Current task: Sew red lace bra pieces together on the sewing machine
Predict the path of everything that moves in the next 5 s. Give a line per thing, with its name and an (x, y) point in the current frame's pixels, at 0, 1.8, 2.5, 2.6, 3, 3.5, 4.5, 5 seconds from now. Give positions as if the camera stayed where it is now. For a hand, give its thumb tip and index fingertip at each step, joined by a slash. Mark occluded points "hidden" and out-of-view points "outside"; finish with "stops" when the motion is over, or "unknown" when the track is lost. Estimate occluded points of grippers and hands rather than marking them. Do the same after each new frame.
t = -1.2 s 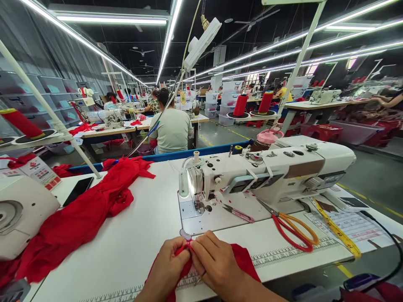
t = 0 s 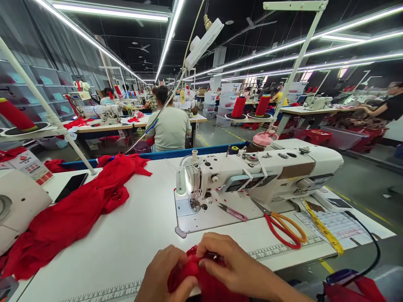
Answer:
red lace bra piece: (198, 275) (185, 272) (186, 270) (187, 270) (203, 283) (207, 282) (190, 287) (116, 220)
thin metal awl: hidden hidden hidden hidden (221, 259) (221, 241) (168, 211) (146, 199)
right hand: (204, 261)/(202, 265) (208, 273)/(204, 275) (209, 274)/(210, 281) (209, 272)/(212, 277) (207, 258)/(213, 264) (207, 245)/(212, 251) (195, 266)/(195, 265) (126, 208)/(131, 214)

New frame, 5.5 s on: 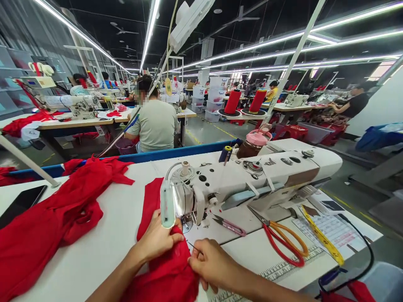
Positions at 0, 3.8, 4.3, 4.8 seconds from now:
red lace bra piece: (165, 267) (167, 262) (168, 263) (174, 270)
thin metal awl: (192, 246) (200, 278) (200, 278) (198, 281)
right hand: (191, 263)/(194, 265) (189, 262)/(189, 253) stops

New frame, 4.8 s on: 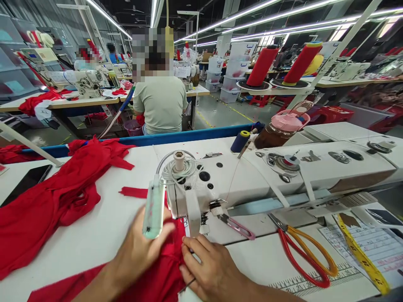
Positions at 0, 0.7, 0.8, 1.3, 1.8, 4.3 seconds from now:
red lace bra piece: (164, 270) (158, 272) (135, 257) (132, 256) (132, 251) hidden
thin metal awl: (190, 284) (194, 266) (201, 253) (193, 274) (192, 270) (194, 253)
left hand: (170, 224)/(174, 217) (174, 246)/(180, 229) (182, 252)/(181, 232) (175, 251)/(181, 236) (173, 246)/(180, 233) unknown
right hand: (183, 261)/(181, 249) (190, 245)/(185, 241) (199, 236)/(197, 246) (198, 253)/(186, 249) (196, 250)/(185, 242) (195, 232)/(195, 238)

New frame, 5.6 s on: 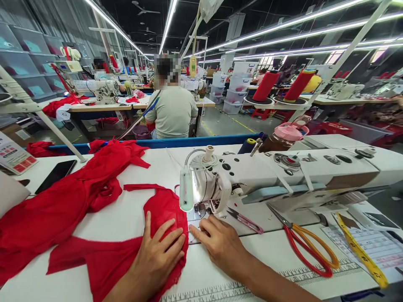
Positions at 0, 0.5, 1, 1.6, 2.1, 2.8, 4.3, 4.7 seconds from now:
thin metal awl: hidden hidden hidden hidden (183, 232) (193, 230) hidden hidden
left hand: (185, 248)/(188, 238) (186, 246)/(189, 236) (186, 247)/(188, 237) (183, 246)/(188, 236) (180, 245)/(187, 238) (180, 246)/(185, 239) (177, 251)/(186, 239) (178, 250)/(186, 237)
right hand: (207, 232)/(192, 229) (209, 231)/(190, 226) (209, 233)/(193, 230) (205, 227)/(189, 223) (192, 228)/(191, 236) (200, 227)/(196, 230) (205, 235)/(190, 232) (208, 237)/(192, 233)

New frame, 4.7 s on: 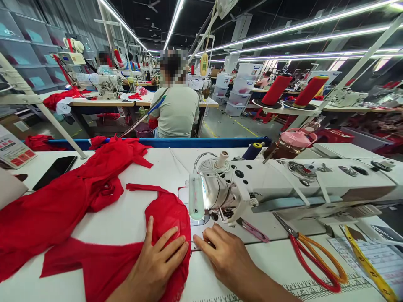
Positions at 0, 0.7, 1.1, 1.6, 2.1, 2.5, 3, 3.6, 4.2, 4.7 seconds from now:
red lace bra piece: (151, 241) (152, 240) (152, 240) (151, 240) (149, 242) (149, 241) (151, 244) (218, 292) (222, 296) (214, 240)
thin metal awl: hidden hidden hidden (182, 235) (189, 238) (211, 234) (227, 257) outside (264, 249) hidden
left hand: (182, 257)/(190, 244) (182, 257)/(190, 244) (181, 257)/(190, 244) (179, 256)/(188, 246) (180, 256)/(189, 244) (175, 253)/(189, 245) (160, 238)/(162, 241) (198, 276)/(215, 259) (199, 289)/(175, 291) (125, 253)/(154, 241)
right hand: (212, 245)/(196, 239) (212, 246)/(197, 242) (207, 237)/(193, 233) (191, 238)/(192, 245) (194, 238)/(194, 243) (214, 233)/(212, 241) (199, 273)/(208, 289) outside (260, 280)/(256, 281) (305, 273)/(267, 259)

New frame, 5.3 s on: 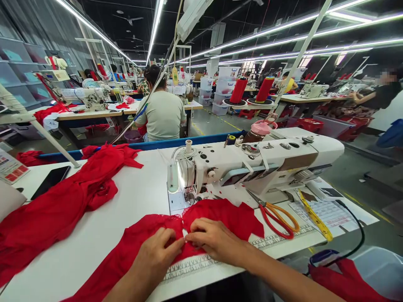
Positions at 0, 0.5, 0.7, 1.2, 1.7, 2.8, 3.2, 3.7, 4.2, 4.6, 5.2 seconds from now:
left hand: (176, 243)/(185, 241) (165, 255)/(183, 236) (166, 266)/(184, 234) (160, 253)/(182, 246) (184, 269)/(190, 247) (175, 247)/(182, 238) (173, 263)/(182, 239) (172, 275)/(183, 236) (167, 274)/(183, 236) (168, 275)/(183, 236) (173, 275)/(184, 236)
right hand: (198, 240)/(186, 242) (203, 250)/(186, 235) (206, 250)/(185, 234) (205, 251)/(188, 235) (204, 255)/(187, 235) (201, 250)/(191, 236) (206, 250)/(191, 236) stops

